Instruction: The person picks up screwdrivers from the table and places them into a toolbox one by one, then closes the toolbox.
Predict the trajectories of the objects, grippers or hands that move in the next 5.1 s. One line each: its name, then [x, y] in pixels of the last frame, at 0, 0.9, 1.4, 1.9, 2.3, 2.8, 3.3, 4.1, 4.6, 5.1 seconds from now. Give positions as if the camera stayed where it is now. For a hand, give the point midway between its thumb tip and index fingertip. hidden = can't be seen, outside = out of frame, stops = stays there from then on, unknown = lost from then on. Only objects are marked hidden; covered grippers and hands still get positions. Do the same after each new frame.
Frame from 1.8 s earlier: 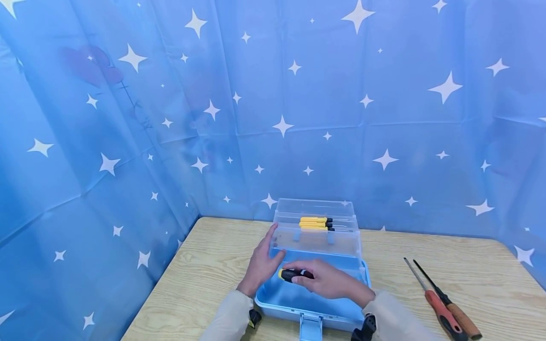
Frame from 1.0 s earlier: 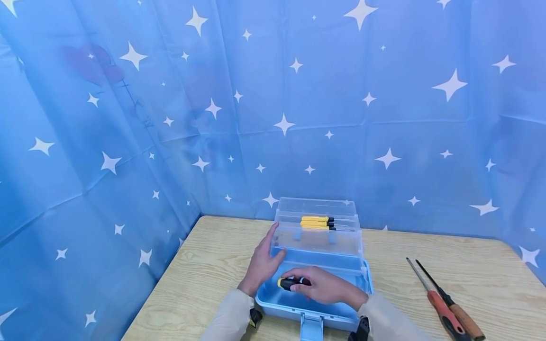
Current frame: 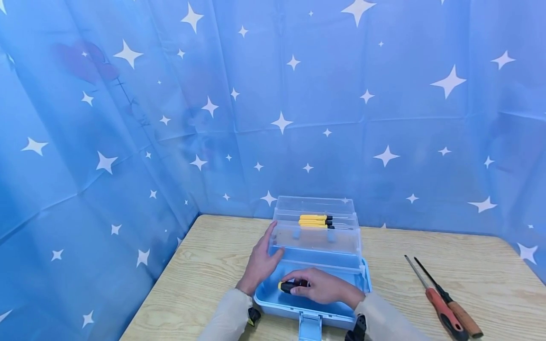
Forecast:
black and yellow screwdriver: [294, 285] [295, 291] [295, 293] [298, 303] stops
right hand: [292, 287] [294, 293] [295, 295] [297, 292] [297, 292] [299, 291] [306, 286] [356, 266] [394, 261] [424, 264]

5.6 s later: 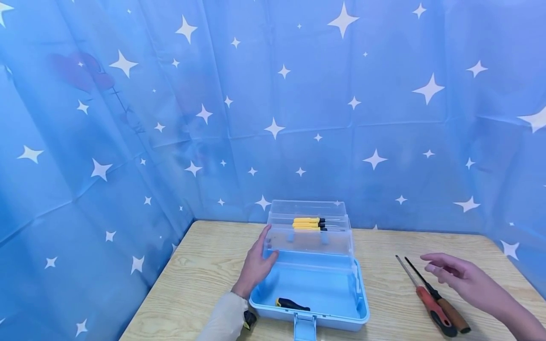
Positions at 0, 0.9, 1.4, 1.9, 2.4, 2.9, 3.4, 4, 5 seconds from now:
wooden-handled screwdriver with black shaft: [440, 300] [440, 300] [440, 300] [440, 300] [440, 300] [437, 294] [441, 294] [442, 294] [449, 291]
right hand: [433, 262] [445, 275] [448, 281] [443, 287] [444, 290] [446, 292] [448, 292] [445, 292] [449, 284]

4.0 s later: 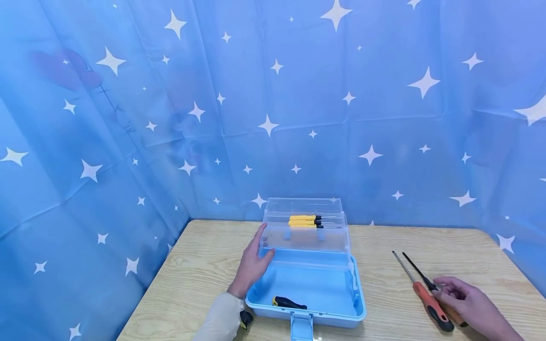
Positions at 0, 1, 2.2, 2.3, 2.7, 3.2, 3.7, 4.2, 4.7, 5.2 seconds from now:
wooden-handled screwdriver with black shaft: [438, 292] [444, 286] [455, 275] [454, 274] [447, 267] [439, 262] [430, 259] [420, 256] [407, 253] [395, 252]
right hand: [442, 287] [445, 279] [460, 266] [459, 265] [452, 262] [442, 259] [431, 256] [422, 253] [410, 250] [398, 248]

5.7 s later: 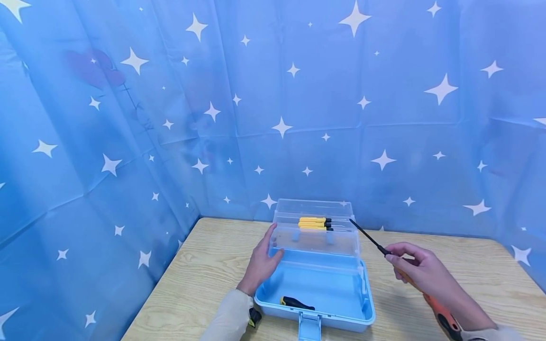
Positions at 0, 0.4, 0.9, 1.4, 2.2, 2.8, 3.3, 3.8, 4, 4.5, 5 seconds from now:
wooden-handled screwdriver with black shaft: [391, 256] [379, 255] [364, 255] [345, 256] [330, 262] [325, 271] [323, 278] [320, 285] [319, 289] [317, 293] [317, 294]
right hand: [394, 254] [381, 254] [366, 255] [349, 259] [334, 264] [330, 273] [327, 280] [324, 287] [323, 291] [320, 294] [318, 295]

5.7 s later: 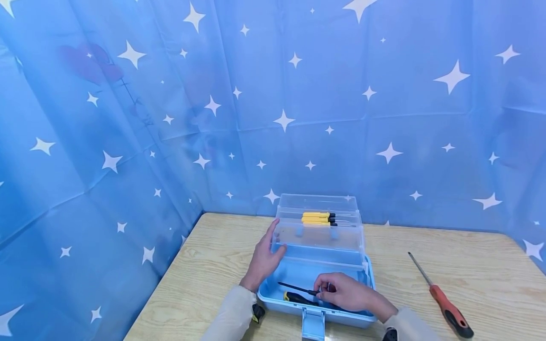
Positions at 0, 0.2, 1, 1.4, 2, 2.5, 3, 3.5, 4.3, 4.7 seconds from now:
right hand: [322, 295] [323, 296] [324, 297] [324, 294] [324, 292] [323, 291] [325, 290] [333, 294] [375, 289] [398, 282]

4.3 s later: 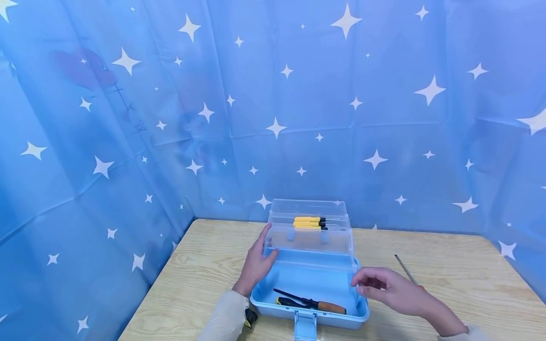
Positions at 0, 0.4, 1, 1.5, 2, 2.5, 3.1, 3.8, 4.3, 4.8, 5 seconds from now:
red and black screwdriver: [407, 270] [407, 270] [407, 270] [407, 270] [407, 270] [407, 270] [415, 279] [417, 281] [419, 283] [427, 285] [431, 286]
right hand: [364, 288] [385, 281] [419, 274] [437, 274] [437, 282] [433, 285] [428, 287] [427, 292] [430, 290] [433, 287] [436, 286]

